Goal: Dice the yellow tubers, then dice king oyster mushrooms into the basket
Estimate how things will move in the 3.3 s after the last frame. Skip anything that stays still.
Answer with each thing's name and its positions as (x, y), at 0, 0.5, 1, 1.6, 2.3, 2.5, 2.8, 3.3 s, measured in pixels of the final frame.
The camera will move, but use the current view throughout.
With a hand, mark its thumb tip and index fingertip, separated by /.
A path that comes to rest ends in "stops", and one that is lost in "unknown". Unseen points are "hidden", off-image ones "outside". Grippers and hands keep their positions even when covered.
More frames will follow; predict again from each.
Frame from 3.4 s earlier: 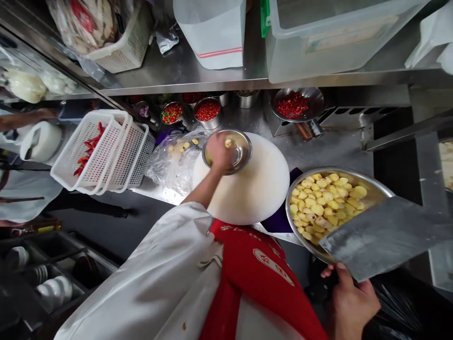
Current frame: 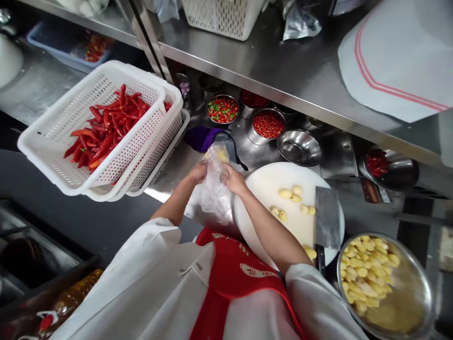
clear plastic bag: (214, 187) (301, 229) (273, 225) (305, 247) (307, 242) (306, 241) (318, 245) (353, 265)
left hand: (217, 159)/(214, 163) (286, 183)/(282, 187) unknown
right hand: (220, 177)/(223, 165) (344, 206)/(345, 206) (278, 236)/(287, 226) (342, 270)/(347, 255) (314, 253)/(310, 249) (307, 247)/(305, 249) (316, 234)/(309, 232) (334, 241)/(326, 236)

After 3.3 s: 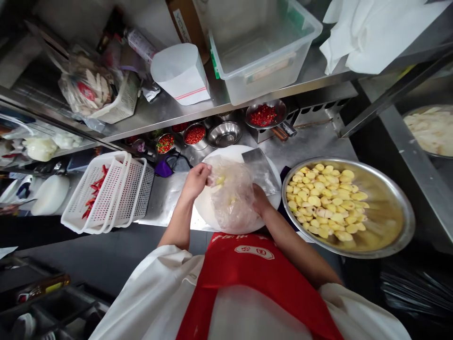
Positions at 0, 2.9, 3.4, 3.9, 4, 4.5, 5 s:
cleaver with black handle: (260, 173) (260, 173) (260, 173) (260, 173) (260, 173) (268, 181) (271, 185)

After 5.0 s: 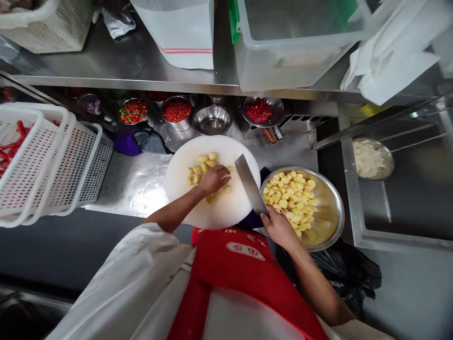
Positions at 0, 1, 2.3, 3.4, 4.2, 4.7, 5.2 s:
cleaver with black handle: (251, 186) (243, 199) (239, 203) (242, 197) (241, 193) (237, 199) (233, 182)
left hand: (230, 179)/(229, 178) (228, 193)/(229, 194) (222, 190)/(223, 191) (214, 185)/(217, 184) (210, 174)/(213, 170) (214, 171)/(214, 168) (214, 171)/(215, 171)
right hand: (262, 213)/(261, 211) (258, 227)/(256, 227) (259, 232)/(256, 232) (256, 222)/(257, 225) (258, 222)/(258, 224) (256, 225)/(255, 228) (245, 210)/(246, 211)

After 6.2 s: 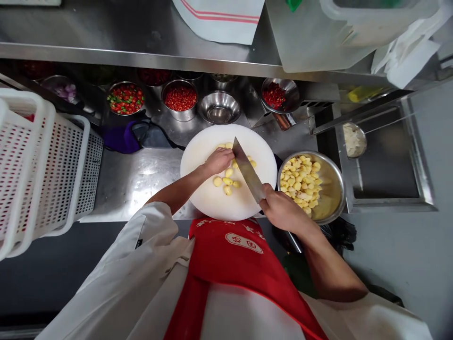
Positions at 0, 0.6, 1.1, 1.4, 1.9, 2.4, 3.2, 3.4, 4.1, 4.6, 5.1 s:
cleaver with black handle: (248, 172) (245, 174) (262, 178) (266, 192) (269, 188) (259, 182) (263, 188) (261, 189) (262, 200) (264, 197) (261, 189)
left hand: (230, 159)/(231, 162) (230, 163)/(230, 165) (229, 152)/(229, 152) (228, 146)/(235, 139) (242, 185)/(243, 183) (243, 186)/(244, 183) (239, 180)/(238, 180) (239, 181)/(239, 182) (235, 193)/(235, 190) (244, 190)/(243, 189) (238, 189)/(240, 186)
right hand: (263, 199)/(261, 195) (258, 201)/(257, 198) (283, 207)/(277, 204) (292, 214)/(283, 211) (297, 210)/(289, 207) (281, 204)/(278, 204) (286, 211)/(281, 210) (287, 211)/(285, 212) (291, 220)/(286, 221) (295, 220)/(290, 220) (282, 213)/(278, 213)

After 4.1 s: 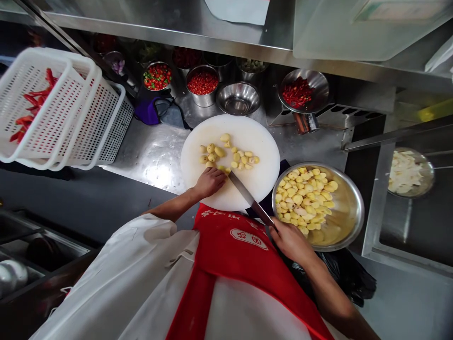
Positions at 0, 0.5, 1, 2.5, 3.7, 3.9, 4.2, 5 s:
cleaver with black handle: (249, 197) (251, 195) (251, 187) (249, 190) (233, 196) (239, 191) (246, 202) (226, 193)
left hand: (224, 182)/(226, 180) (234, 183)/(234, 182) (228, 180)/(231, 177) (229, 183)/(231, 181) (220, 196)/(222, 193) (220, 190)/(223, 187) (208, 173)/(215, 166) (212, 180)/(214, 181)
right hand: (271, 226)/(267, 226) (273, 227)/(269, 225) (264, 217)/(262, 216) (278, 212)/(277, 213) (264, 219)/(261, 219) (263, 214)/(262, 214) (269, 230)/(269, 232) (240, 225)/(237, 219)

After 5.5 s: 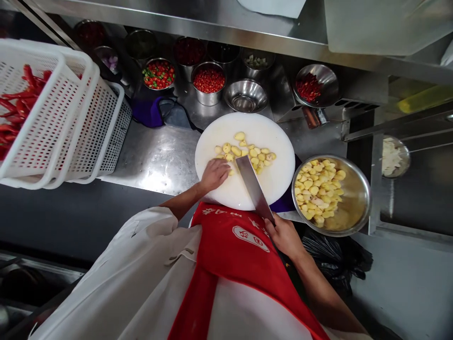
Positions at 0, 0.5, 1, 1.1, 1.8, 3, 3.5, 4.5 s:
cleaver with black handle: (253, 188) (248, 189) (236, 185) (232, 181) (239, 200) (236, 184) (240, 196) (232, 176)
peeled yellow tuber piece: (231, 171) (221, 171) (221, 174) (222, 174) hidden hidden hidden hidden
peeled yellow tuber piece: (218, 149) (218, 149) (218, 149) (218, 149) (218, 149) (218, 149) (217, 150) (218, 163)
left hand: (228, 172)/(230, 169) (220, 176)/(220, 172) (223, 179)/(224, 178) (224, 180)/(225, 180) (217, 166)/(223, 163) (224, 179)/(227, 177) (215, 153)/(221, 148) (219, 170)/(219, 169)
right hand: (266, 219)/(263, 215) (259, 219)/(256, 216) (253, 214)/(251, 213) (250, 209)/(248, 210) (260, 230)/(253, 227) (255, 210)/(253, 212) (260, 224)/(253, 220) (246, 203)/(245, 207)

